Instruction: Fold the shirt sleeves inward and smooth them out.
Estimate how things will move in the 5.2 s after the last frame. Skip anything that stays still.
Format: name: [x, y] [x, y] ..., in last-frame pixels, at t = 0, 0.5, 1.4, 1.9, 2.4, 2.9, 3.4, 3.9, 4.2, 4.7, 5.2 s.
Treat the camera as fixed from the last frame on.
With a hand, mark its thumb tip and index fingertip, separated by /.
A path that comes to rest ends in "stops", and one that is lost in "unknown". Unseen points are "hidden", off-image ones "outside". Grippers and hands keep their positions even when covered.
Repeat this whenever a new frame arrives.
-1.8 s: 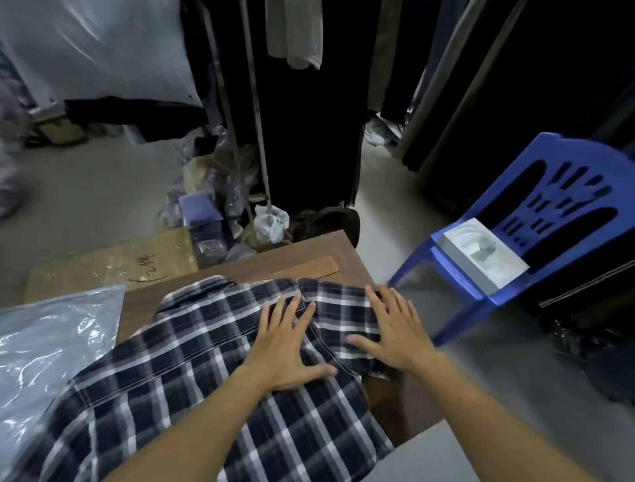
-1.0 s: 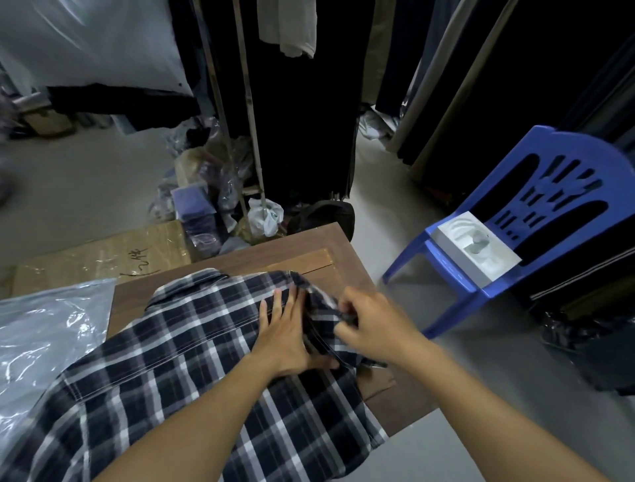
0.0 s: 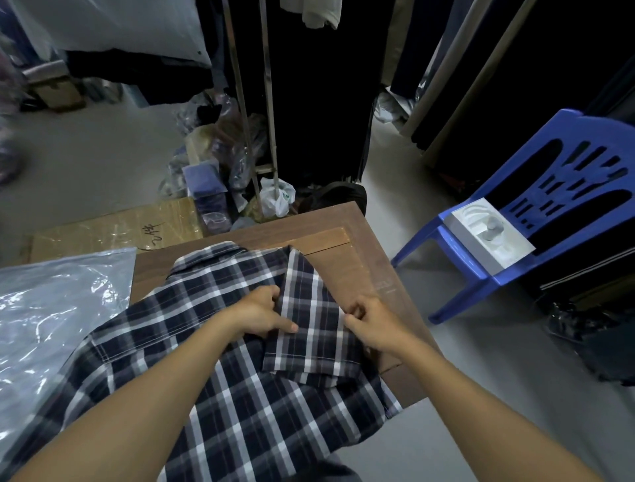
dark plaid shirt: [236, 383] [233, 388] [223, 383] [229, 377] [248, 347] [228, 350] [218, 363] [238, 356] [245, 355] [246, 358] [244, 350]
left hand: [299, 331]/[287, 299] [284, 355]/[278, 306] [272, 329]/[261, 295] [106, 304]/[119, 305] [148, 266]/[128, 264] [73, 358]/[55, 366] [31, 340]/[31, 354] [179, 299]/[176, 279] [153, 380]/[139, 363] [154, 407]/[138, 395] [173, 380]/[148, 280]
right hand: [340, 314]/[344, 314] [335, 336]/[331, 308] [277, 294]/[284, 265] [309, 265]/[307, 261] [308, 242]/[315, 227] [148, 378]/[128, 292] [150, 387]/[136, 290] [181, 266]/[188, 275] [209, 305]/[211, 294] [215, 294]/[214, 291] [196, 403]/[195, 301]

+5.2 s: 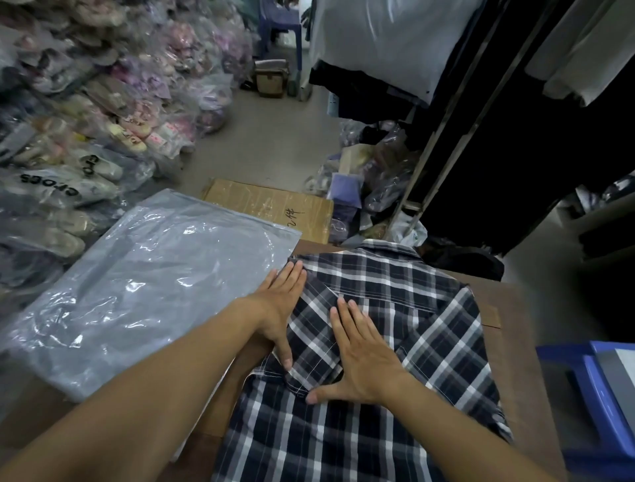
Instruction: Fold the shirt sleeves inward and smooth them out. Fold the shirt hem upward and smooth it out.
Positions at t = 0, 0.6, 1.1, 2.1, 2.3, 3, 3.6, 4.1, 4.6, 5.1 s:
dark plaid shirt: [362, 378] [373, 374] [379, 360] [380, 364] [376, 366] [369, 391] [374, 335] [367, 343] [366, 347] [369, 327]
left hand: [293, 364]/[307, 266] [300, 279]/[290, 258] [308, 249]/[305, 244] [304, 308]/[288, 319] [307, 309]/[282, 303] [320, 312]/[307, 311] [329, 281]/[312, 281] [290, 325]/[293, 322] [342, 274]/[321, 242] [387, 271]/[379, 239]
right hand: [308, 400]/[336, 306] [480, 316]/[484, 308] [483, 293]/[482, 298] [499, 352]/[504, 358] [471, 345]/[486, 343] [456, 362]/[451, 360] [455, 328]/[462, 319] [453, 375]/[452, 358] [426, 301]/[444, 276] [391, 268]/[399, 244]

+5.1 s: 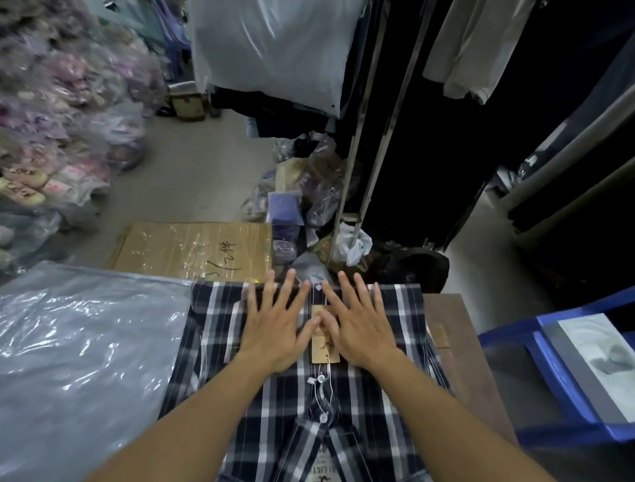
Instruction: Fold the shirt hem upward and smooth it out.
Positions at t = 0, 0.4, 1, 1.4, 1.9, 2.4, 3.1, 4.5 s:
dark plaid shirt: [310, 388] [309, 385] [307, 408] [339, 428] [280, 440] [273, 436] [274, 419] [267, 429]
left hand: [319, 315]/[306, 277] [282, 305]/[251, 275] [335, 452]/[333, 333] outside/[356, 347] [257, 358]/[262, 379] [238, 359]/[237, 370] [288, 354]/[280, 305] [276, 301]/[270, 302]
right hand: [323, 310]/[329, 277] [360, 303]/[370, 277] [416, 378]/[425, 373] [429, 414]/[418, 381] [239, 390]/[256, 382] [277, 353]/[277, 347] [299, 352]/[306, 322] [325, 454]/[340, 432]

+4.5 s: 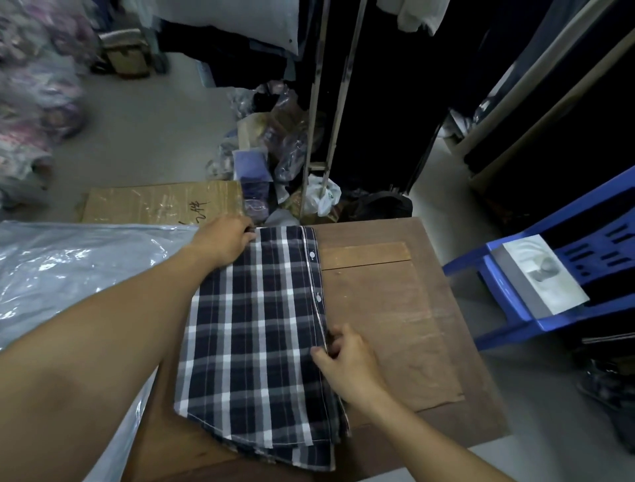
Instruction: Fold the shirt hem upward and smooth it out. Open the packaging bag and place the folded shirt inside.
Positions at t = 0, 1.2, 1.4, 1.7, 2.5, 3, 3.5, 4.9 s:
dark plaid shirt: [261, 338] [361, 307] [360, 301] [360, 301] [360, 301] [360, 301] [360, 301] [296, 318]
translucent plastic packaging bag: [69, 303] [4, 362] outside outside outside outside outside outside
left hand: [256, 233]/[250, 236] [173, 290]/[141, 267] [169, 336]/[156, 294] [112, 353]/[105, 367] [160, 329]/[151, 335] [149, 312]/[139, 311] [69, 321]/[61, 274] [172, 341]/[173, 270]
right hand: [312, 344]/[323, 330] [275, 272]/[268, 259] [195, 292]/[184, 276] [157, 349]/[165, 317] [173, 383]/[165, 365] [162, 369]/[144, 314] [148, 383]/[157, 315] [198, 333]/[192, 326]

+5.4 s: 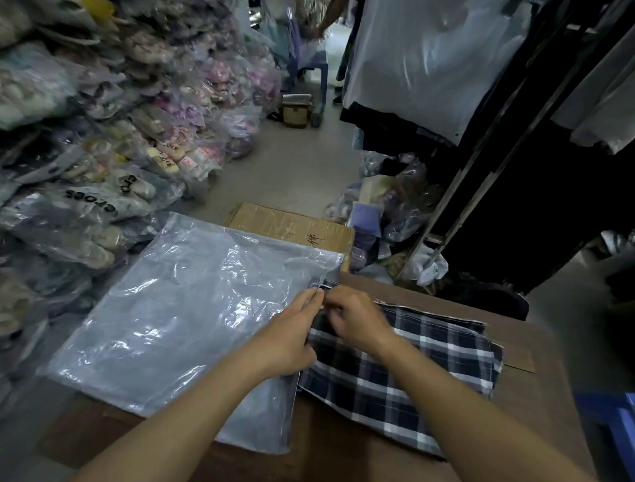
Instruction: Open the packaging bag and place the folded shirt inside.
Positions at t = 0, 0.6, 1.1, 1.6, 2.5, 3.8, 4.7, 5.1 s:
dark plaid shirt: [397, 368] [388, 360] [382, 344] [374, 358] [347, 344] [232, 329] [286, 340] [286, 340]
translucent plastic packaging bag: [203, 320] [196, 313] [185, 311] [206, 298] [211, 315] [237, 336] [257, 331] [258, 335]
left hand: [309, 347]/[320, 287] [292, 340]/[305, 281] [280, 330]/[299, 280] [279, 323]/[295, 267] [309, 347]/[331, 289] [345, 369]/[364, 306] [394, 275]/[392, 281] [395, 266]/[391, 273]
right hand: [330, 311]/[318, 305] [375, 315]/[383, 301] [382, 303]/[385, 296] [349, 310]/[349, 287] [383, 320]/[382, 301] [341, 339]/[328, 331] [395, 277]/[394, 286] [384, 306]/[393, 319]

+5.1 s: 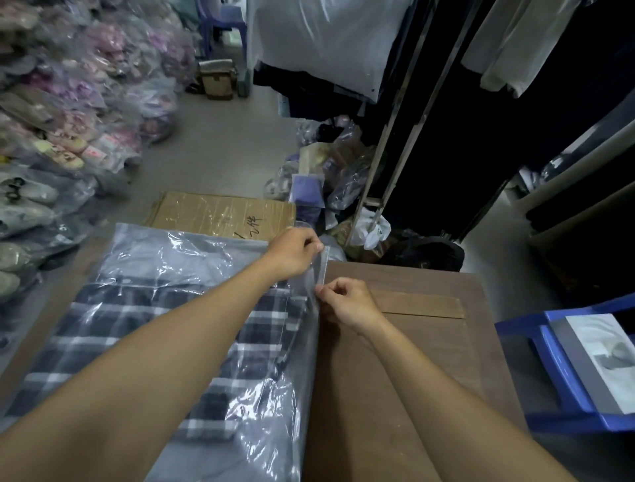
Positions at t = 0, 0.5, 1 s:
translucent plastic packaging bag: [174, 348] [191, 343] [201, 343]
left hand: [320, 242]/[318, 249] [316, 221]/[321, 229] [324, 244]/[316, 224]
right hand: [314, 286]/[323, 298] [322, 429]/[331, 434] [319, 367]/[339, 389]

